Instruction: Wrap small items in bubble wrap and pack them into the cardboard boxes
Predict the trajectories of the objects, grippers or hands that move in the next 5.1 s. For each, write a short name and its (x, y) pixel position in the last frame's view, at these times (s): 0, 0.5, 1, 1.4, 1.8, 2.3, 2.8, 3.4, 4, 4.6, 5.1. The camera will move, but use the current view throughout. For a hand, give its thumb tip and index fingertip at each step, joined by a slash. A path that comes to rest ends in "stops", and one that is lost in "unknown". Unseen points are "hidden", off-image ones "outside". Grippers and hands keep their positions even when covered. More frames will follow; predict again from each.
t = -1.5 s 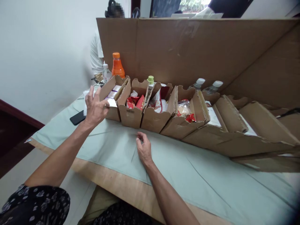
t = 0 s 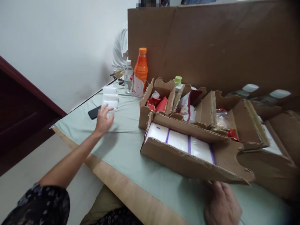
bubble wrap strip: (110, 97) (112, 94) (121, 184) outside outside outside outside outside (159, 202) (158, 199) (163, 207)
left hand: (114, 114)/(115, 109) (109, 90)/(107, 89) (120, 167)/(123, 167) (133, 195)/(156, 198) outside (149, 211)/(148, 204) (146, 175)/(141, 168) (169, 221)/(174, 210) (146, 179)/(149, 162) (141, 172)/(141, 156) (142, 177)/(146, 166)

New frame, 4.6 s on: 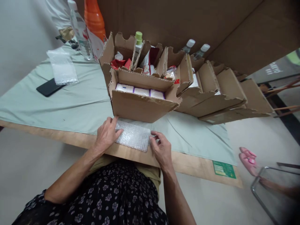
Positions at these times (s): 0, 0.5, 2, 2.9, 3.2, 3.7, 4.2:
bubble wrap strip: (133, 136) (134, 136) (137, 142) (140, 135) (149, 81) (144, 90) (147, 90)
left hand: (120, 128)/(118, 117) (121, 130)/(122, 122) (121, 137)/(121, 137) (116, 129)/(116, 120) (120, 66)/(125, 63) (128, 81)/(124, 77) unknown
right hand: (150, 135)/(149, 132) (147, 134)/(148, 127) (153, 140)/(157, 130) (161, 135)/(165, 122) (180, 72)/(177, 70) (163, 91)/(170, 91) (175, 86)/(169, 88)

